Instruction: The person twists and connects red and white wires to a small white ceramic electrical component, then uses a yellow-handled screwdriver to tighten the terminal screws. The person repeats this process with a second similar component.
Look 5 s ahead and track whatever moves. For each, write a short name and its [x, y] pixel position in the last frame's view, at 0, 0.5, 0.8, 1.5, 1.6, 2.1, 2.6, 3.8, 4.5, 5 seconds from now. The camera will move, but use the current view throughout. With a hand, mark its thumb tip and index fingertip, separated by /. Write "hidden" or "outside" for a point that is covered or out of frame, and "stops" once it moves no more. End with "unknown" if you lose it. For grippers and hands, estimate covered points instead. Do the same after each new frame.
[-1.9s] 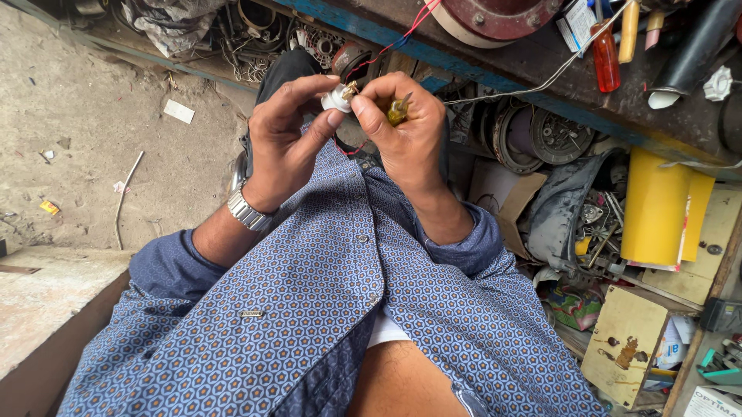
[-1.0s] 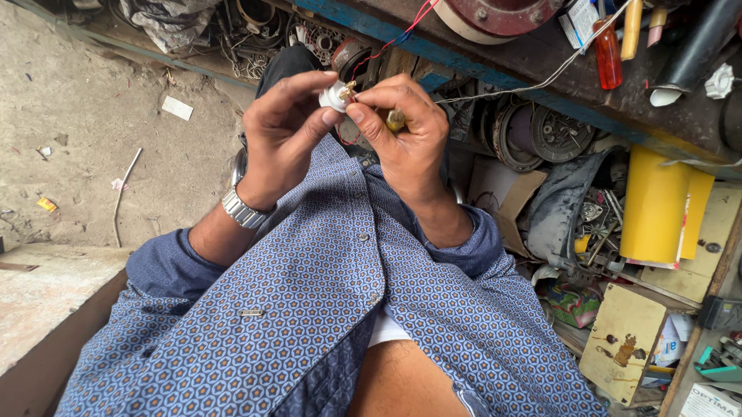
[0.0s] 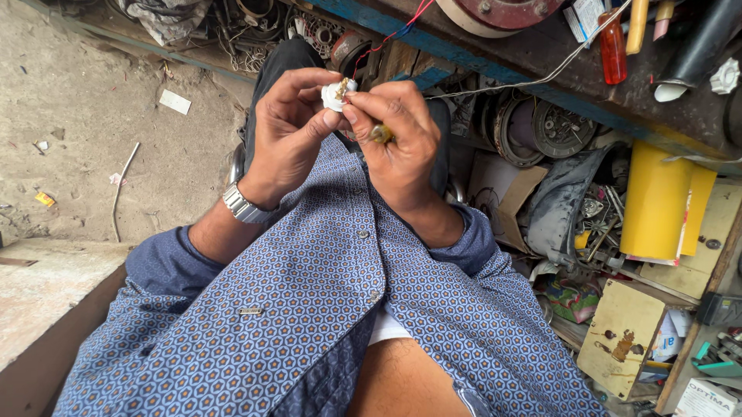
small white ceramic lamp holder: [336, 95] [340, 120] [345, 114] [338, 106] [337, 107] [329, 109] [332, 107] [339, 112] [346, 117] [347, 116]
yellow-handled screwdriver: [380, 134] [398, 133] [387, 154] [370, 165] [368, 170] [400, 131] [402, 133] [415, 136] stops
left hand: [336, 115]/[336, 77] [332, 136]/[338, 104] [341, 131]/[349, 90] [345, 123]/[339, 75] [343, 121]/[340, 78] [332, 121]/[334, 86] [334, 121]/[336, 82] [340, 126]/[341, 81] [343, 130]/[348, 88] [344, 131]/[350, 88]
right hand: [346, 110]/[355, 94] [349, 131]/[358, 119] [352, 130]/[363, 118] [350, 132]/[349, 113] [348, 136]/[347, 116] [386, 136]/[406, 106] [408, 149]/[412, 134] [403, 152]/[418, 124] [397, 151]/[410, 126] [397, 147]/[410, 125]

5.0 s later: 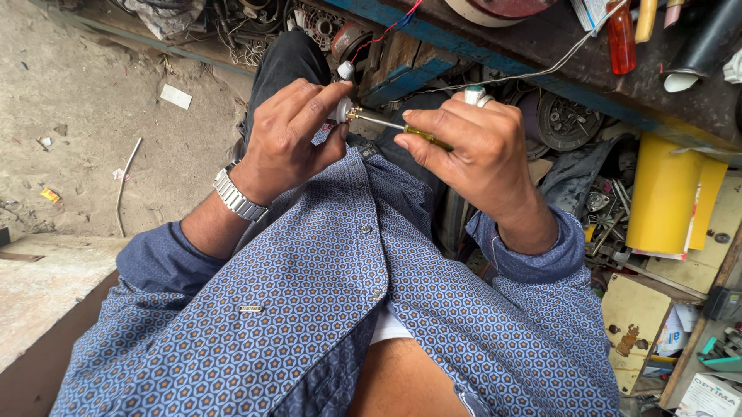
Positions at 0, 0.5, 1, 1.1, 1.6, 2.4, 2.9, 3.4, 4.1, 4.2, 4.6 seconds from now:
yellow-handled screwdriver: [417, 133] [395, 131] [402, 141] [402, 143] [437, 141] [426, 130] [425, 127] [421, 135] [399, 127] [399, 129] [414, 136]
left hand: [341, 125]/[347, 81] [338, 124]/[348, 82] [344, 128]/[354, 88] [344, 130]/[356, 91] [353, 125]/[367, 87] [351, 118]/[360, 75] [345, 121]/[360, 75] [342, 120]/[359, 76] [342, 119]/[364, 77] [341, 121]/[363, 80] [341, 125]/[353, 84]
right hand: [397, 142]/[410, 119] [399, 136]/[402, 127] [404, 132]/[404, 145] [401, 136]/[403, 144] [407, 133]/[417, 134] [401, 138]/[411, 119] [400, 132]/[408, 116] [398, 137]/[411, 119] [405, 124]/[399, 132] [406, 122]/[397, 136] [393, 143]/[399, 125]

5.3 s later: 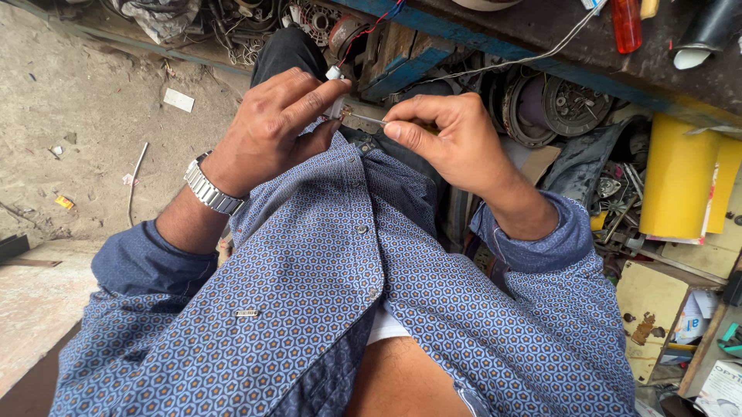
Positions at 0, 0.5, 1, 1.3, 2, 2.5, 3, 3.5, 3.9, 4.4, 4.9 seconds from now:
small white ceramic lamp holder: [336, 110] [342, 114] [325, 79] [333, 82] [319, 62] [323, 66] [311, 69] [300, 85] [298, 90] [301, 93] [307, 86]
yellow-handled screwdriver: [386, 123] [384, 128] [415, 114] [388, 115] [384, 117] [371, 112] [397, 82] [386, 119] [376, 112] [378, 110] [402, 101]
twisted red wires with white cap: [351, 43] [354, 39] [359, 48] [356, 39] [356, 42] [349, 39] [350, 39] [338, 48] [340, 48] [337, 48] [340, 54]
left hand: [334, 124]/[345, 78] [332, 126]/[352, 85] [330, 92]/[339, 60] [341, 96]/[339, 58] [320, 77]/[326, 39] [317, 78]/[329, 57] [299, 73]/[324, 50] [292, 95]/[314, 60] [288, 93]/[315, 69] [296, 95]/[318, 77] [296, 85]/[323, 74]
right hand: [388, 130]/[385, 122] [395, 121]/[386, 141] [396, 120]/[403, 116] [352, 104]/[360, 96] [343, 101]/[361, 83] [337, 89]/[349, 75] [385, 83]/[389, 46] [385, 129]/[388, 109] [375, 122]/[376, 103] [378, 125]/[376, 103] [408, 93]/[425, 75]

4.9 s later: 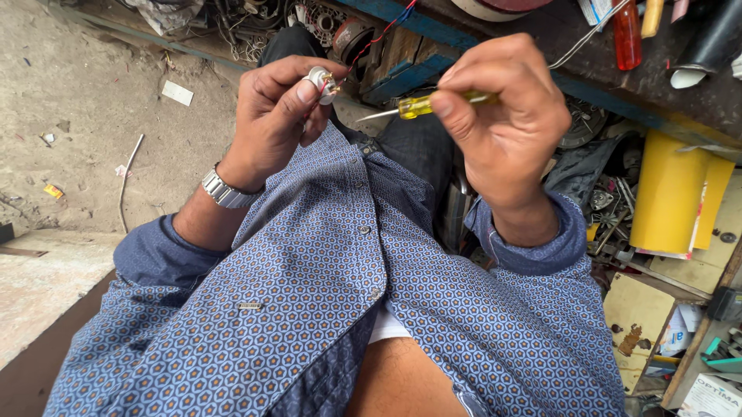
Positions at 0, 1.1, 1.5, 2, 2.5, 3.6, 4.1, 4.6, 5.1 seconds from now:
small white ceramic lamp holder: [323, 85] [332, 89] [329, 87] [331, 88] [336, 91] [322, 51] [333, 58] [337, 64] [341, 66]
yellow-handled screwdriver: [422, 105] [409, 89] [434, 81] [434, 80] [438, 77] [378, 99] [385, 94] [400, 95] [404, 108]
twisted red wires with white cap: [358, 54] [360, 50] [362, 47] [362, 49] [363, 51] [362, 39] [366, 33] [361, 35] [366, 41]
left hand: [313, 83]/[339, 73] [331, 100]/[349, 71] [327, 98]/[348, 66] [329, 101]/[349, 68] [332, 99]/[354, 77] [322, 62]/[323, 38] [337, 75]/[328, 45] [343, 77]/[340, 49] [344, 85]/[340, 48]
right hand: [429, 97]/[447, 81] [423, 80]/[443, 61] [470, 67]/[488, 56] [466, 60]/[486, 50] [446, 64]/[468, 40] [330, 91]/[338, 81] [348, 80]/[354, 70] [367, 76]/[370, 69] [367, 85]/[372, 73]

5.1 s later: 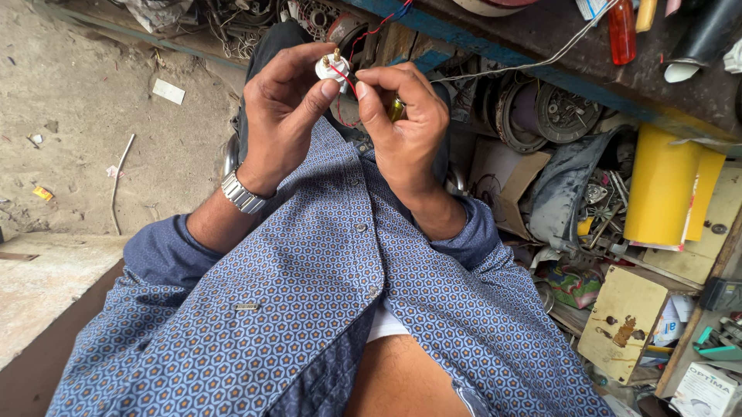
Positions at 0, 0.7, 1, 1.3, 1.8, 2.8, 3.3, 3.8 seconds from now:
small white ceramic lamp holder: [332, 67] [332, 71] [333, 73] [334, 74] [334, 77] [341, 91] [328, 89] [315, 78]
yellow-handled screwdriver: [395, 109] [398, 105] [394, 106] [395, 109] [381, 116] [389, 117] [385, 113] [391, 112]
left hand: [335, 87]/[331, 50] [340, 92]/[332, 50] [339, 93]/[332, 49] [339, 92]/[334, 51] [339, 95]/[337, 54] [345, 110]/[342, 68] [338, 107]/[332, 68] [317, 94]/[322, 54]
right hand: [358, 85]/[363, 74] [362, 84]/[366, 78] [361, 83]/[364, 78] [360, 86]/[364, 78] [357, 91]/[360, 80] [355, 94]/[359, 84] [347, 94]/[350, 85] [399, 88]/[407, 55]

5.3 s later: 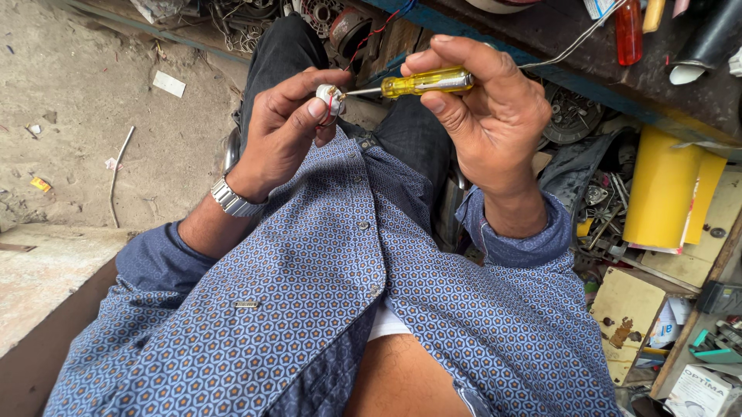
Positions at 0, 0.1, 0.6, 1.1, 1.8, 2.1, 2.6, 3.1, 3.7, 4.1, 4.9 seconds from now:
left hand: [321, 105]/[346, 77] [321, 105]/[346, 78] [324, 104]/[347, 82] [332, 107]/[351, 85] [344, 108]/[360, 87] [331, 100]/[348, 77] stops
right hand: [424, 95]/[443, 43] [423, 94]/[442, 41] [421, 93]/[437, 37] [417, 86]/[440, 58] [420, 75]/[433, 60] [427, 85]/[440, 77] [418, 94]/[431, 84] [416, 93]/[430, 80] [403, 94]/[412, 79] [417, 94]/[430, 86] [410, 95]/[423, 85]

